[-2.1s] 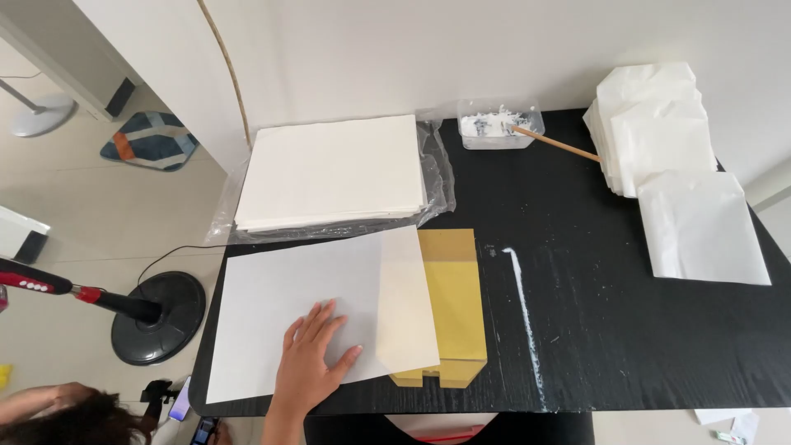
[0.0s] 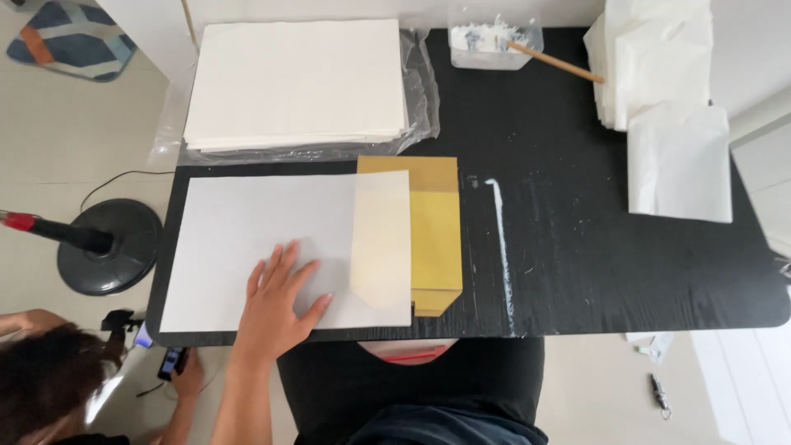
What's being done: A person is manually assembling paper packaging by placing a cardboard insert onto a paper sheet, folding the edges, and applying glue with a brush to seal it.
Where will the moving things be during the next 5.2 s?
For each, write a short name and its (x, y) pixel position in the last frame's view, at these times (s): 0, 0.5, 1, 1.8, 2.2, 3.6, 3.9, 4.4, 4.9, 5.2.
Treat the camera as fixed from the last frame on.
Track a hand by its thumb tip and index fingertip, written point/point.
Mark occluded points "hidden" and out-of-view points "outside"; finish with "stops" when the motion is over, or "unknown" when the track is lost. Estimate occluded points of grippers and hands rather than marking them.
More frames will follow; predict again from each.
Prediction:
white paper sheet: (293, 250) (243, 291) (322, 284) (315, 276) (312, 272) (310, 260) stops
yellow cardboard insert: (426, 236) (405, 239) (398, 203) (398, 239) stops
left hand: (331, 298)/(318, 265) (284, 341)/(271, 310) (355, 325)/(343, 292) (356, 325)/(318, 275) (349, 324)/(313, 272) (348, 325)/(314, 271) (350, 326)/(319, 272) (349, 327)/(314, 270) stops

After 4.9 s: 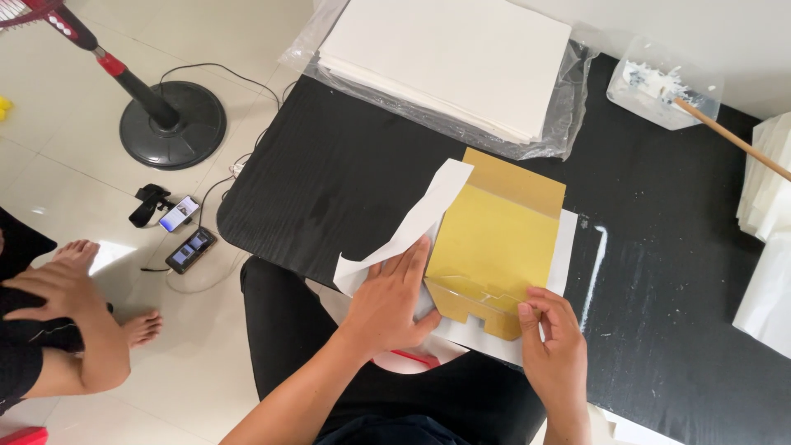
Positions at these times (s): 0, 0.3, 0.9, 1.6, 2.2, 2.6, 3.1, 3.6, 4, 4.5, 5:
white paper sheet: (425, 229) (426, 229) (427, 228) (424, 228) (425, 228) (428, 243) (432, 249) (421, 249) (421, 259) (434, 248) (428, 253)
yellow cardboard insert: (497, 244) (498, 245) (498, 244) (497, 245) (498, 245) (501, 246) (506, 247) (498, 250) (499, 253) (505, 219) (503, 213)
left hand: (434, 311)/(423, 243) (433, 311)/(424, 244) (434, 311)/(424, 245) (432, 312)/(423, 244) (432, 312)/(425, 245) (416, 310)/(421, 242) (431, 320)/(427, 233) (429, 326)/(429, 226) (450, 292)/(437, 237) (445, 299)/(441, 261) (435, 282)/(419, 237)
right hand: (522, 309)/(523, 307) (523, 310)/(523, 307) (522, 311)/(523, 309) (520, 312)/(522, 310) (521, 312)/(523, 310) (514, 324)/(523, 321) (508, 317)/(547, 289) (513, 309)/(562, 282) (549, 285)/(553, 267) (521, 272)/(554, 243) (492, 304)/(542, 274)

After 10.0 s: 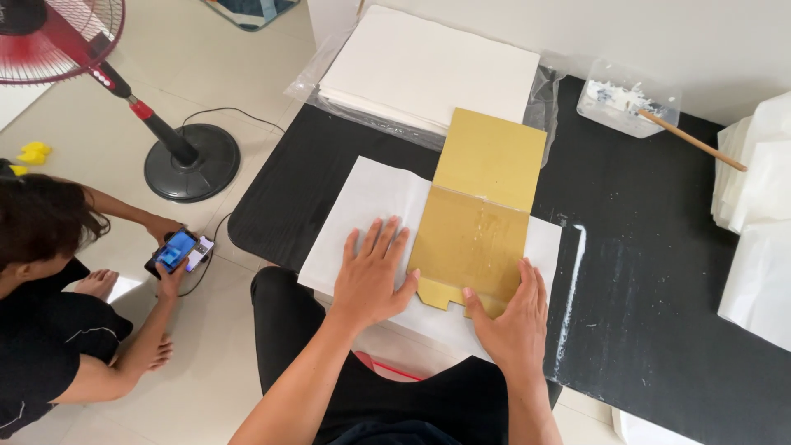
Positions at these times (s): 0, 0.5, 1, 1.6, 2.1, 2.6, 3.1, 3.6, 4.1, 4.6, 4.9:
left hand: (412, 275)/(400, 234) (413, 274)/(400, 234) (414, 272)/(399, 234) (406, 269)/(404, 232) (406, 267)/(384, 232) (445, 317)/(406, 261) (445, 281)/(421, 235) (444, 281)/(437, 241) (428, 301)/(425, 241) stops
right hand: (469, 297)/(524, 267) (469, 294)/(524, 266) (466, 297)/(517, 264) (473, 292)/(512, 262) (476, 296)/(514, 269) (476, 291)/(509, 269) (477, 287)/(509, 266) (478, 288)/(509, 266) (459, 294)/(510, 266) (453, 299)/(513, 266) (443, 314)/(508, 271)

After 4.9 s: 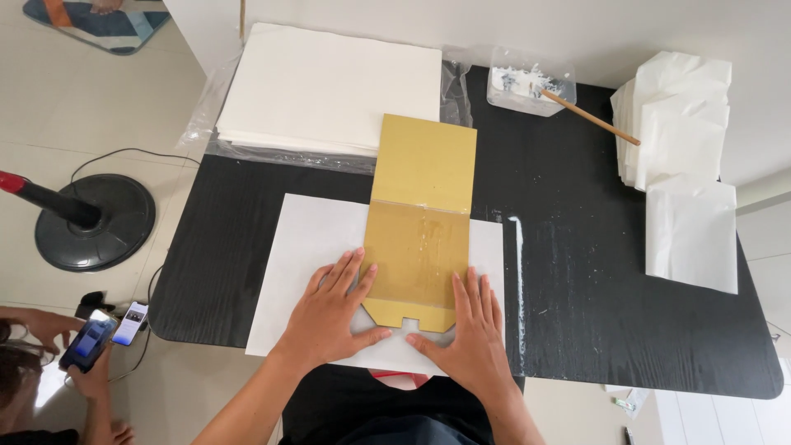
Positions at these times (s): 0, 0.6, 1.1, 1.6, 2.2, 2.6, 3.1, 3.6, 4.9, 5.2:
left hand: (391, 328)/(371, 266) (392, 323)/(373, 264) (392, 322)/(374, 263) (394, 325)/(374, 262) (395, 326)/(373, 262) (394, 325)/(374, 261) (315, 370)/(279, 283) (284, 342)/(266, 289) (285, 245)/(310, 243) (287, 239)/(298, 247)
right hand: (408, 335)/(459, 276) (417, 326)/(464, 275) (415, 327)/(467, 275) (419, 321)/(468, 275) (416, 322)/(469, 274) (417, 320)/(468, 274) (416, 321)/(468, 277) (418, 321)/(468, 278) (418, 316)/(466, 275) (419, 327)/(441, 290)

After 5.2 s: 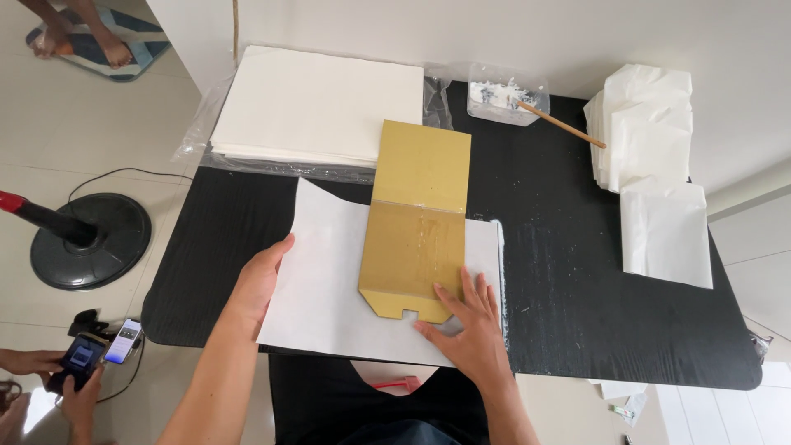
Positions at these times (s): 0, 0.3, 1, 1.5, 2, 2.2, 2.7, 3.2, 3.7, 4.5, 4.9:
white paper sheet: (356, 277) (356, 277) (355, 276) (385, 279) (404, 286) (409, 285) stops
left hand: (287, 242)/(297, 251) (288, 245)/(306, 250) (302, 240)/(319, 245) (329, 231)/(342, 223) (369, 242)/(345, 228) (385, 247)/(365, 230) (382, 281)/(373, 242) (394, 269)/(373, 230) (393, 267)/(371, 227) (392, 261)/(372, 223) (393, 259)/(373, 221)
right hand: (415, 327)/(436, 290) (420, 324)/(430, 300) (423, 321)/(430, 303) (424, 325)/(430, 308) (430, 329)/(428, 301) (440, 324)/(432, 304) (445, 326)/(447, 284) (447, 329)/(444, 305) (448, 325)/(441, 313) stops

